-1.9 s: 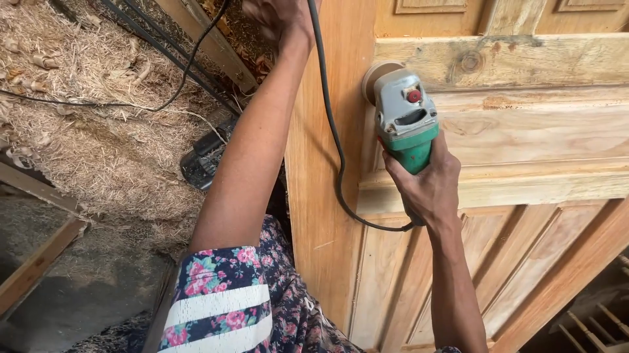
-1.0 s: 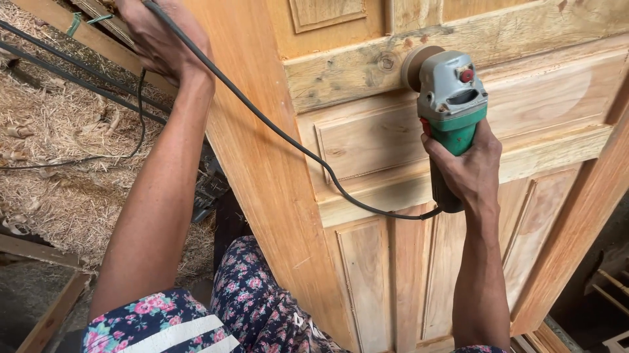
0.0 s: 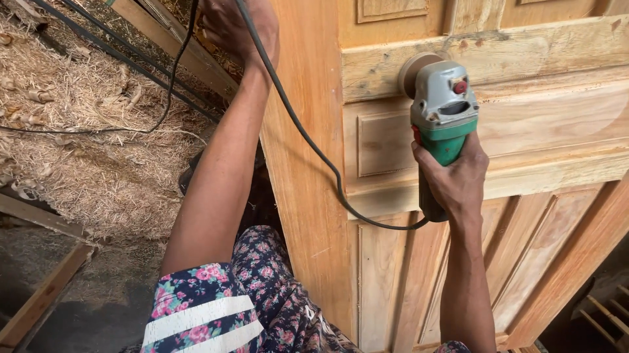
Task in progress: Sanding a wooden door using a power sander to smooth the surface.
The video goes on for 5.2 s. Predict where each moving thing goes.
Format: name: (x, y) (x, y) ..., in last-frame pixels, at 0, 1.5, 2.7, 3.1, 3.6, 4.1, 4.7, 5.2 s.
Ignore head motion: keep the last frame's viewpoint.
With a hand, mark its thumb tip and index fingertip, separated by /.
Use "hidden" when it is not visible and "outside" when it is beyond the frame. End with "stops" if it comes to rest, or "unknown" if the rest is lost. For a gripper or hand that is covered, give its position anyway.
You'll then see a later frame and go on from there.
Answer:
green and grey power sander with cord: (443, 129) (489, 118) (475, 118) (519, 109) (573, 108) (443, 113) (478, 101) (525, 92)
right hand: (418, 144)/(443, 132) (457, 132)/(481, 125) (452, 134)/(477, 108) (491, 120)/(520, 103) (539, 116)/(556, 117) (427, 133)/(454, 113) (454, 121)/(479, 98) (496, 103)/(526, 88)

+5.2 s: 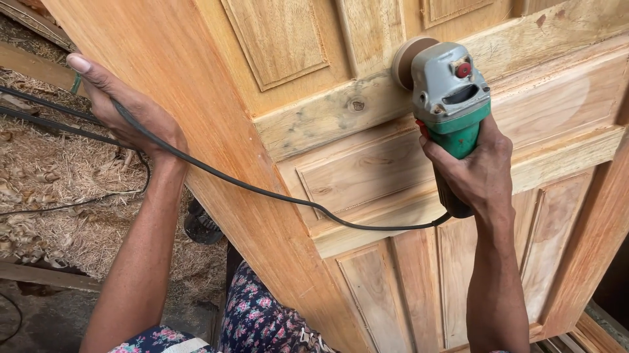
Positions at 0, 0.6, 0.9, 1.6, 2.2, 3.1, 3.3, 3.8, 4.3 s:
green and grey power sander with cord: (452, 118) (526, 104) (565, 94) (597, 90) (485, 134) (384, 162) (440, 151) (521, 126) (579, 96)
left hand: (72, 64)/(106, 42) (95, 62)/(108, 43) (108, 59)/(123, 51) (107, 58)/(85, 40) (83, 59)/(68, 39) (49, 117)/(38, 63) (48, 106)/(45, 57) (57, 90)/(52, 52) (60, 99)/(58, 57)
right hand: (424, 135)/(454, 112) (501, 124)/(523, 103) (537, 108)/(556, 88) (559, 104)/(575, 100) (464, 153)/(484, 129) (378, 191)/(396, 169) (419, 174)/(443, 136) (496, 144)/(517, 123) (542, 103)/(555, 97)

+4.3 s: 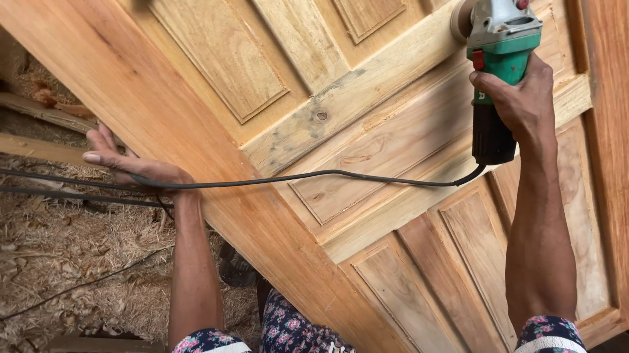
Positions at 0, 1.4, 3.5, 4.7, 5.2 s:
green and grey power sander with cord: (501, 59) (414, 118) hidden (128, 48) outside
left hand: (93, 159)/(92, 136) (90, 165)/(91, 135) outside outside outside
right hand: (472, 74)/(485, 66) (397, 143)/(421, 121) unknown

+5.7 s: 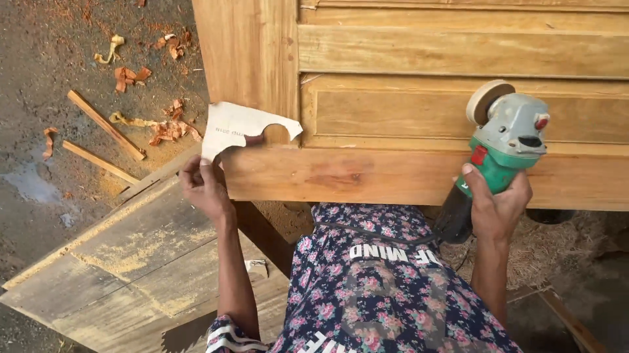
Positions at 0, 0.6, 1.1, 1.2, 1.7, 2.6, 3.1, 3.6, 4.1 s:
green and grey power sander with cord: (499, 157) (372, 146) (366, 156) (365, 157) (355, 155) (348, 157) (351, 157) (406, 159) (380, 152)
left hand: (212, 160)/(207, 157) (373, 170)/(358, 151) (369, 174)/(360, 169) (368, 175)/(359, 171) (352, 173)/(345, 170) (347, 176)/(342, 171) (352, 174)/(346, 170) (404, 173)/(390, 171) (382, 170)/(371, 170)
right hand: (470, 165)/(489, 160) (359, 165)/(380, 148) (357, 174)/(376, 156) (356, 176)/(375, 159) (343, 173)/(365, 158) (335, 175)/(355, 159) (343, 175)/(362, 158) (390, 173)/(410, 163) (367, 167)/(386, 156)

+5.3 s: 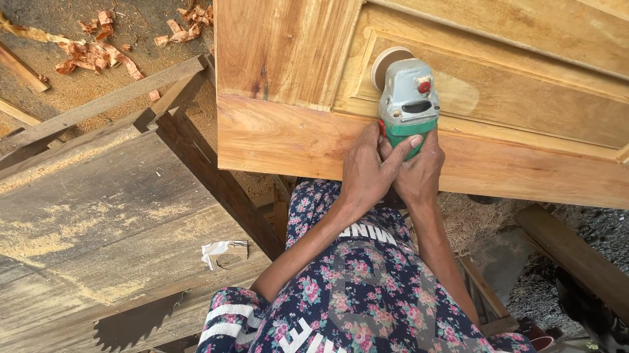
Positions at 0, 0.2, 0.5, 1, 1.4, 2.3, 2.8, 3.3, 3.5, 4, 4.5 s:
green and grey power sander with cord: (408, 118) (401, 110) (419, 103) (488, 123) (536, 133) (601, 145) outside outside outside (606, 163) outside
left hand: (416, 140)/(391, 133) (409, 133)/(384, 127) (430, 128)/(402, 120) (504, 147)/(467, 140) (558, 154)/(514, 148) (626, 167)/(578, 158) outside/(607, 164) outside/(628, 166) outside/(625, 172) outside/(587, 178) outside/(612, 177)
right hand: (385, 136)/(412, 123) (381, 130)/(406, 115) (396, 127)/(425, 109) (459, 144)/(488, 130) (506, 150)/(533, 138) (567, 159)/(591, 151) (595, 162)/(611, 162) (621, 161)/(627, 167) (612, 168)/(618, 174) (577, 175)/(595, 166) (600, 173)/(613, 172)

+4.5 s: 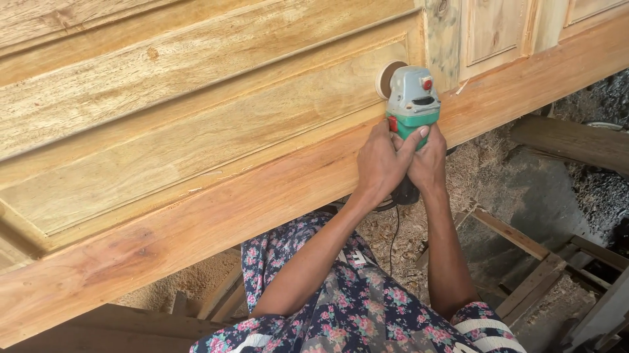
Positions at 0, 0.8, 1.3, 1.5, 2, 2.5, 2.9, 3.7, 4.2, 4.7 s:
green and grey power sander with cord: (412, 114) (302, 148) (399, 103) (419, 92) (349, 123) (225, 166) (125, 205) (69, 249) (177, 209) (241, 185)
left hand: (423, 131)/(394, 136) (321, 162)/(302, 145) (413, 119)/(382, 121) (434, 112)/(402, 116) (363, 144)/(342, 145) (224, 195)/(229, 186) (119, 236)/(145, 217) (72, 276)/(98, 253) (179, 237)/(188, 222) (249, 211)/(250, 200)
right hand: (387, 136)/(406, 124) (315, 173)/(322, 135) (374, 131)/(396, 106) (392, 116)/(411, 106) (330, 147)/(354, 129) (217, 194)/(239, 170) (126, 230)/(140, 204) (87, 275)/(96, 243) (176, 238)/(191, 209) (241, 212)/(256, 188)

